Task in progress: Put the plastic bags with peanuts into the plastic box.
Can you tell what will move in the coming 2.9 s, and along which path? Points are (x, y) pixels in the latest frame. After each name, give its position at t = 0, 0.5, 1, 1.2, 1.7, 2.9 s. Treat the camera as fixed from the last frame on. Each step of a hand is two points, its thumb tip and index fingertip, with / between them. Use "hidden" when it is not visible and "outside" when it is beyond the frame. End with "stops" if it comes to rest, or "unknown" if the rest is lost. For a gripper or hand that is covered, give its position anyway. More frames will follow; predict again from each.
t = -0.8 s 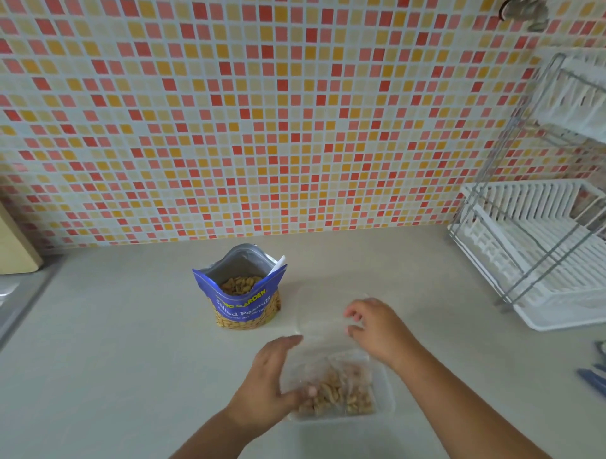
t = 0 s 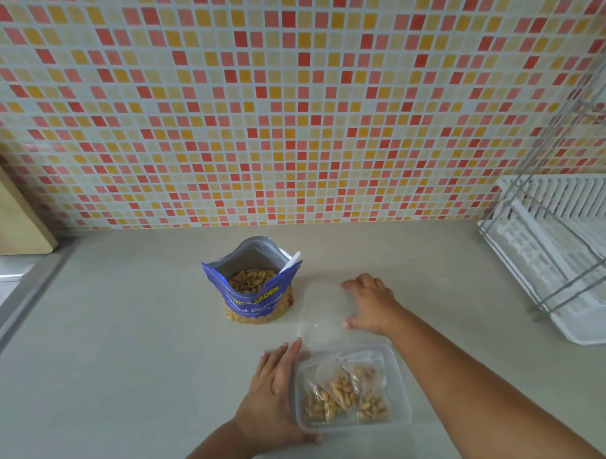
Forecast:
clear plastic lid: (334, 312) (341, 349) (337, 388) (338, 389) (334, 394) (340, 322)
clear plastic box with bagged peanuts: (350, 389) (337, 390) (336, 399) (337, 400) (334, 404) (340, 331)
left hand: (330, 436)/(293, 331) (312, 430)/(278, 331) (312, 434)/(282, 338) (313, 437)/(281, 337) (280, 415)/(269, 347) (337, 312)/(321, 282)
right hand: (343, 322)/(343, 281) (337, 310)/(327, 310) (328, 343)/(319, 338) (332, 344)/(318, 339) (344, 370)/(338, 356) (346, 309)/(351, 284)

